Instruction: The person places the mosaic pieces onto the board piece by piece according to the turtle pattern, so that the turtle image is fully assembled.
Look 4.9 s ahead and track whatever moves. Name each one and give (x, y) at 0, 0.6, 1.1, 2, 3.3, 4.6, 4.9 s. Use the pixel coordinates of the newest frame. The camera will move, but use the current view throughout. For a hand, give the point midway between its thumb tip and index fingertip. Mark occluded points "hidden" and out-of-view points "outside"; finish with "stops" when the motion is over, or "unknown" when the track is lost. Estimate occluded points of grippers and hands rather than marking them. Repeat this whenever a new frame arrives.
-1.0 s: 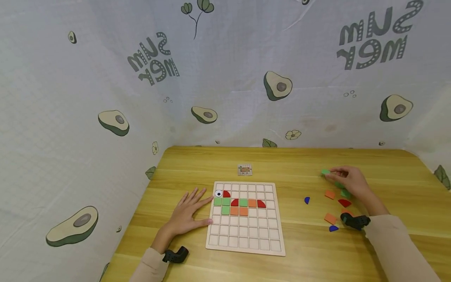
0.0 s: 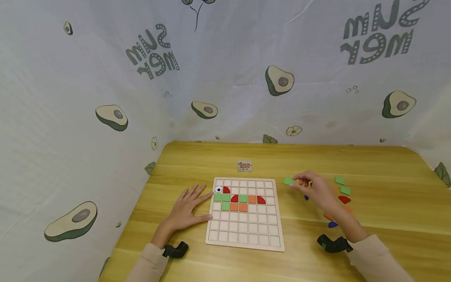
green square tile: (289, 181) (261, 202) (255, 208) stops
right hand: (301, 185) (272, 205) (266, 211) (262, 211) (303, 193) (342, 193) (341, 194)

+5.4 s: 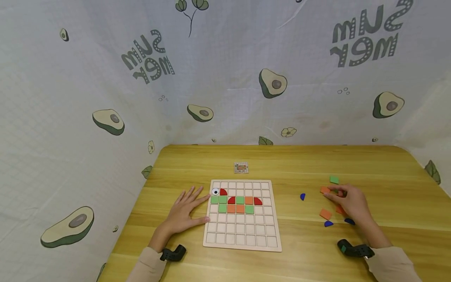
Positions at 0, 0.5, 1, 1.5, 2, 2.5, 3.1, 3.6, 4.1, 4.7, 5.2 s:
orange square tile: (325, 190) (325, 190) (321, 188) (303, 192) (275, 203) (262, 210) stops
right hand: (336, 193) (337, 192) (332, 190) (314, 195) (285, 207) (272, 212) (268, 211) (268, 211) (277, 204) (305, 194) (312, 196)

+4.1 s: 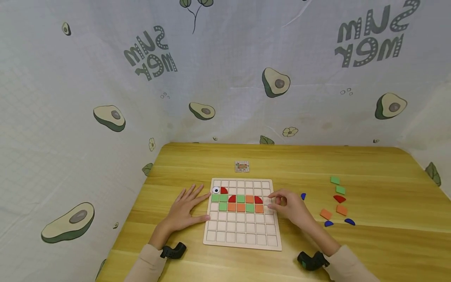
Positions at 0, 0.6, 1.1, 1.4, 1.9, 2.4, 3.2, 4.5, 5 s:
right hand: (278, 204) (306, 194) (313, 196) (313, 197) (313, 200) (309, 199) (309, 196) (310, 199) (310, 200)

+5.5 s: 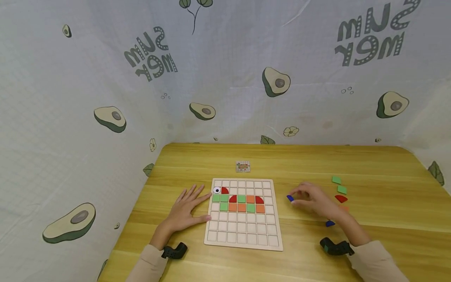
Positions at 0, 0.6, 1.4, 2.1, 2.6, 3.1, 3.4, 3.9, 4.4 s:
blue semicircle tile: (290, 198) (273, 205) (270, 207) stops
right hand: (299, 201) (281, 208) (278, 211) (299, 201) (331, 199) (350, 200) stops

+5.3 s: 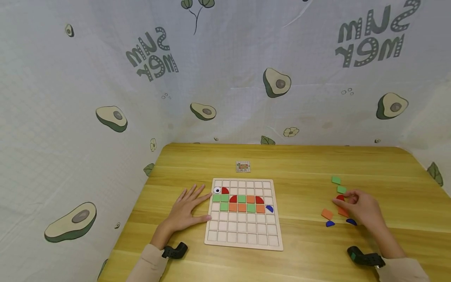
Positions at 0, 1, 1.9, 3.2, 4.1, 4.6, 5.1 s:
red quarter-circle tile: (340, 198) (339, 198) (325, 193) (243, 209) (225, 215) stops
right hand: (350, 201) (352, 201) (336, 196) (252, 214) (232, 219) stops

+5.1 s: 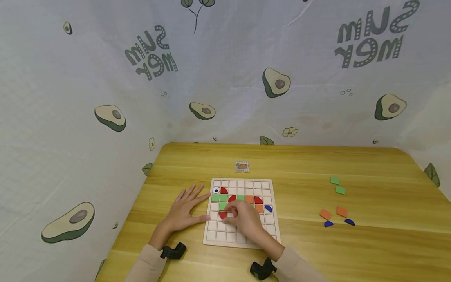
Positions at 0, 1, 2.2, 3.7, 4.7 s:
orange square tile: (326, 215) (326, 215) (325, 214) (324, 211) (274, 205)
right hand: (231, 217) (280, 209) (335, 219) (336, 215) (282, 208)

